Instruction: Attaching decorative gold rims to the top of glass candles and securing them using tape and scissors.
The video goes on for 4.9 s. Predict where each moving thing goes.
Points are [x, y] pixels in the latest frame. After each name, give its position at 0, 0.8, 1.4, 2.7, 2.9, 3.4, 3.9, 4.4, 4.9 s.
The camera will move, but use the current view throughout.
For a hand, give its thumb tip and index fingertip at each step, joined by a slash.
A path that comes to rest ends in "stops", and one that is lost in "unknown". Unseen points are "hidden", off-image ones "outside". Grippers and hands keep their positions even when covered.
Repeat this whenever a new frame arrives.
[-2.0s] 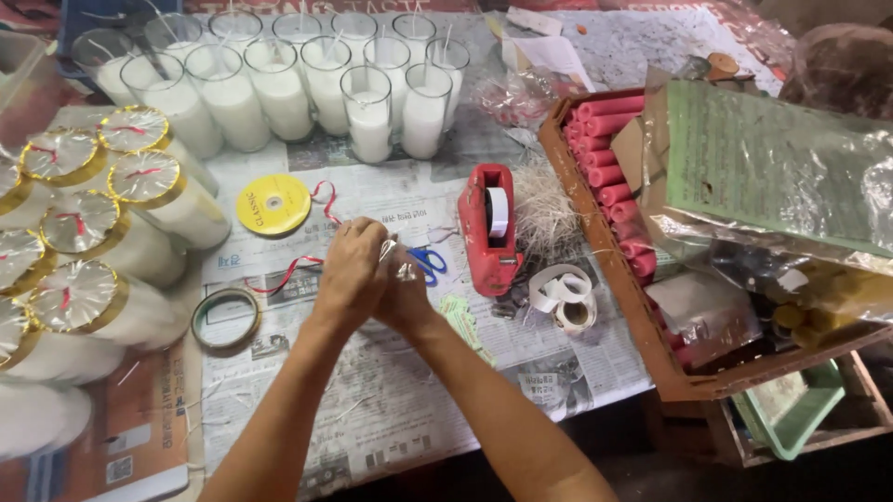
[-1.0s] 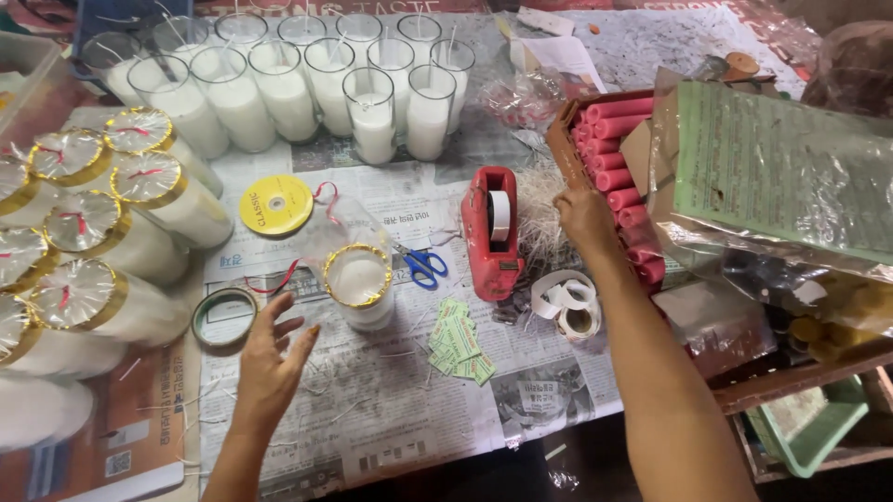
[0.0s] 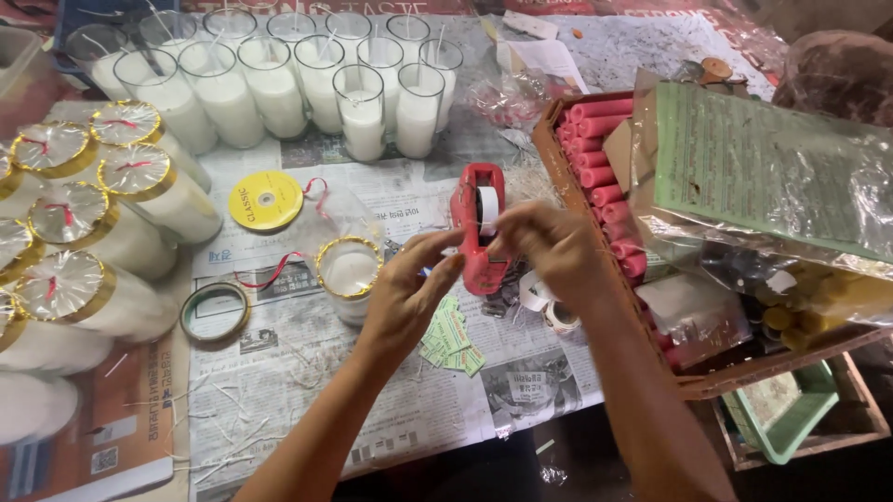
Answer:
gold-rimmed glass candle in clear wrap: [350, 279] [350, 279] [350, 279] [348, 295] [349, 294] [352, 302] [349, 288] [353, 289] [358, 288]
thin white string: [477, 243] [389, 311] [413, 288] hidden hidden hidden [365, 239] [404, 237] [370, 237]
left hand: [457, 259]/[461, 234] [386, 312]/[391, 312] [411, 290]/[412, 290] [356, 232]/[363, 230] [365, 239]/[370, 227] [379, 269]/[377, 249] [370, 257]/[363, 257] [372, 252]/[368, 255] [372, 250]/[367, 254]
right hand: [514, 223]/[498, 225] [507, 240]/[502, 224] [488, 285]/[482, 289] [345, 261]/[357, 263] [352, 254]/[361, 260] [340, 256]/[339, 248] [380, 254]/[367, 231] [436, 218]/[431, 219] [380, 248]/[368, 234]

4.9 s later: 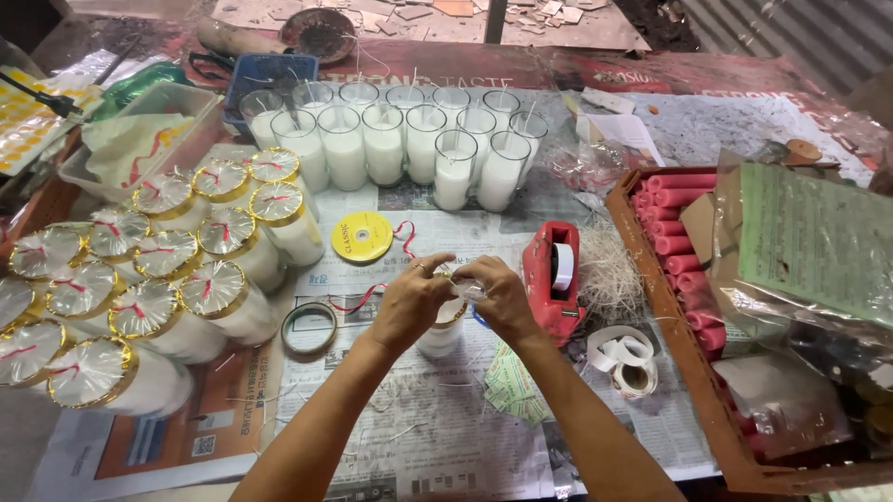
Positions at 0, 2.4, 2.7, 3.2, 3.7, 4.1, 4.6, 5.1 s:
gold-rimmed glass candle in clear wrap: [442, 325] [560, 326] [478, 337] [452, 323] [456, 323] [447, 322] [444, 320] [452, 316]
thin white string: [455, 280] hidden hidden [463, 284] [467, 297] [457, 306] [453, 301] [446, 327]
left hand: [455, 292]/[450, 295] [532, 226]/[512, 226] [510, 267]/[488, 282] [447, 286]/[445, 293] [454, 289]/[454, 295] [447, 296]/[447, 297] [442, 284]/[437, 283] [447, 272]/[438, 280]
right hand: [462, 291]/[453, 277] [457, 284]/[452, 283] [513, 264]/[504, 277] [474, 288]/[475, 292] [494, 286]/[487, 301] [482, 302]/[469, 317] [468, 302]/[458, 313] [457, 348]/[449, 353]

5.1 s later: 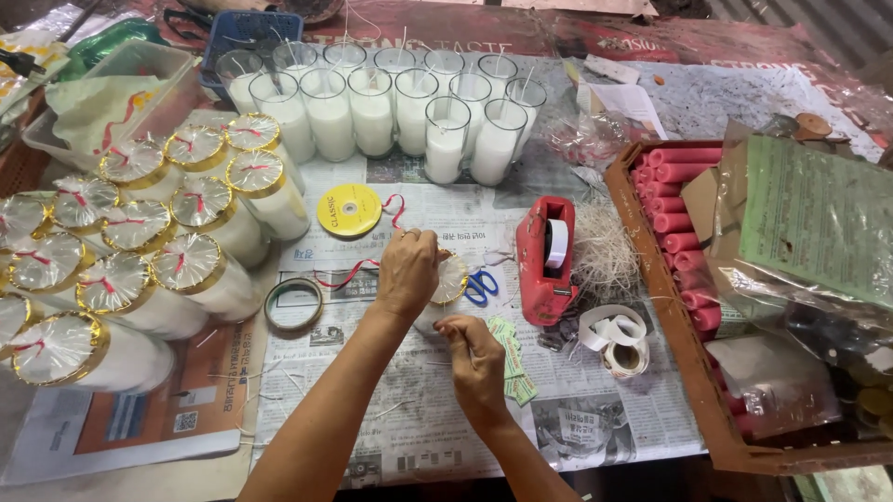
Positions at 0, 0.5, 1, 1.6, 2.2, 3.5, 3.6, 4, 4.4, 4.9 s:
gold-rimmed glass candle in clear wrap: [442, 293] [439, 281] [407, 289] stops
blue-handled scissors: [476, 284] [476, 284] [476, 284] [476, 284] [476, 284] [464, 280] [461, 277] [492, 331] [437, 314] [442, 307]
thin white string: [437, 304] [422, 277] [408, 253] [417, 245] [421, 255] [399, 268] [401, 259] [415, 254] [409, 270] hidden
left hand: [439, 247]/[430, 254] [414, 266]/[405, 272] [405, 258]/[407, 259] [410, 256]/[411, 257] [407, 276]/[408, 281] [395, 267]/[396, 272] [400, 259]/[400, 264] [410, 250]/[406, 254] [402, 276]/[404, 281] [378, 272]/[378, 282]
right hand: [448, 325]/[438, 331] [401, 302]/[401, 306] [403, 234]/[407, 240] [416, 223]/[413, 219] [431, 235]/[441, 240] [478, 291]/[475, 279] [475, 292]/[471, 277] [522, 349]/[495, 331] [469, 325]/[443, 323] [463, 316]/[453, 309]

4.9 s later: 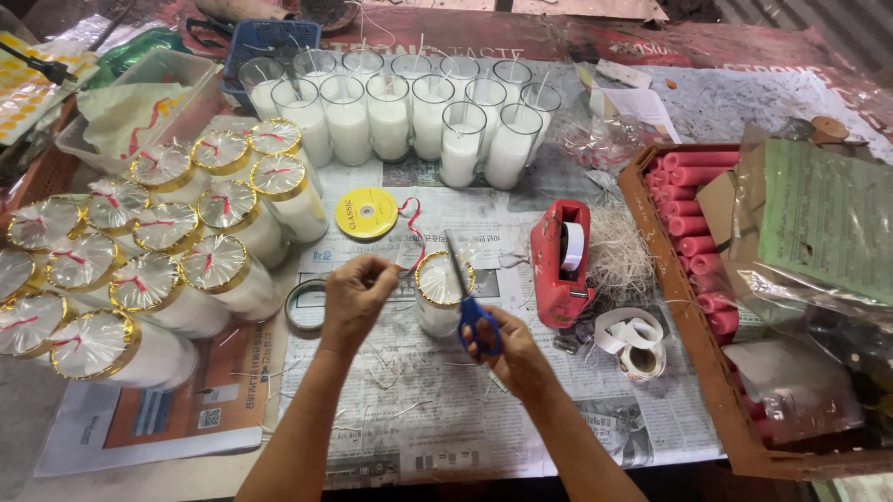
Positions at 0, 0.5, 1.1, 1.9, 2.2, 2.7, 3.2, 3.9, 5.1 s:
blue-handled scissors: [470, 304] [494, 270] [478, 261] stops
thin red ribbon: [407, 265] [407, 265] [371, 255] [419, 250] [440, 256] [435, 282] [450, 270] [425, 264] [436, 251]
left hand: [398, 272]/[399, 282] [321, 281]/[324, 251] [348, 284]/[351, 286] [429, 309]/[427, 244] [446, 309]/[452, 264] [448, 303]/[448, 288] [439, 277]/[447, 266] [427, 258]/[426, 248] [441, 279]/[437, 261]
right hand: [480, 317]/[470, 310] [500, 283]/[496, 278] [474, 336]/[474, 326] [426, 280]/[425, 275] [439, 281]/[434, 278] [459, 279]/[458, 279] [478, 266]/[479, 273] [438, 260]/[440, 258] [451, 264]/[444, 260]

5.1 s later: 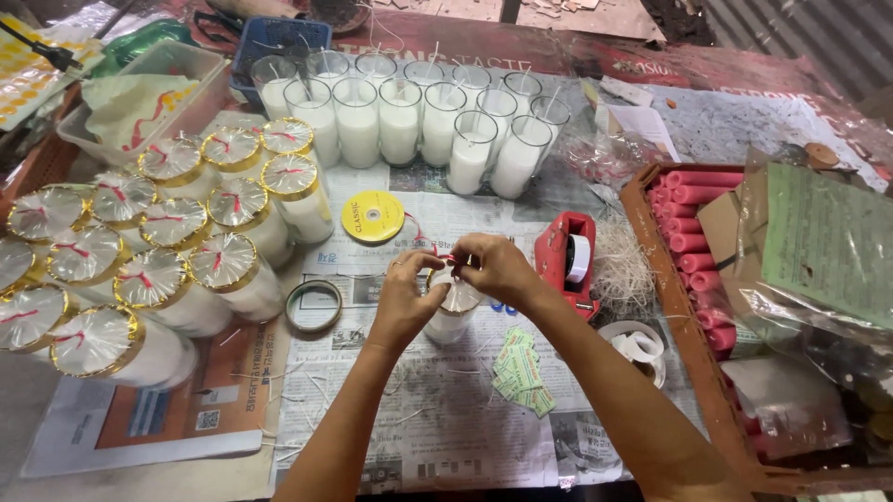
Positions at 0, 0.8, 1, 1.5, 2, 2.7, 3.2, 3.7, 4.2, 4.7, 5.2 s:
blue-handled scissors: [501, 303] [501, 303] [501, 303] [503, 289] [504, 281] [510, 307] [469, 341] [454, 311] stops
thin red ribbon: [451, 261] [440, 251] [444, 249] [452, 260] [453, 284] [444, 278] stops
left hand: [448, 288]/[444, 269] [448, 273]/[448, 275] [448, 274]/[446, 280] [449, 288]/[446, 297] [470, 319]/[468, 245] [438, 276]/[439, 265] [430, 271]/[425, 283] [430, 278]/[430, 283] stops
right hand: [459, 272]/[451, 269] [451, 256]/[441, 252] [449, 248]/[440, 245] [453, 243]/[450, 239] [497, 298]/[509, 287] [515, 335]/[504, 314] [484, 355]/[465, 347] [467, 320]/[450, 320] [464, 309]/[448, 317] stops

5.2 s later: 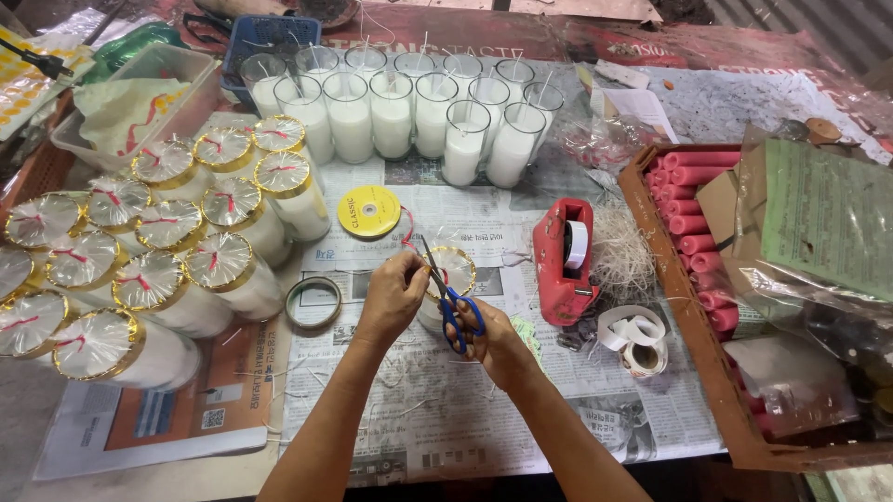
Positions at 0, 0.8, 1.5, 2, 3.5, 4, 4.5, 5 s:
blue-handled scissors: [448, 296] [449, 296] [450, 293] [520, 297] [493, 275] [488, 274] [479, 275] [495, 269]
left hand: [427, 271]/[429, 275] [426, 273]/[429, 276] [421, 270]/[424, 273] [454, 287]/[439, 247] [457, 250]/[454, 254] stops
right hand: [460, 300]/[446, 308] [457, 300]/[447, 310] [459, 306]/[450, 304] [530, 311]/[516, 298] [509, 292]/[497, 268] [494, 288]/[484, 264] [487, 290]/[479, 261] [509, 289]/[498, 262]

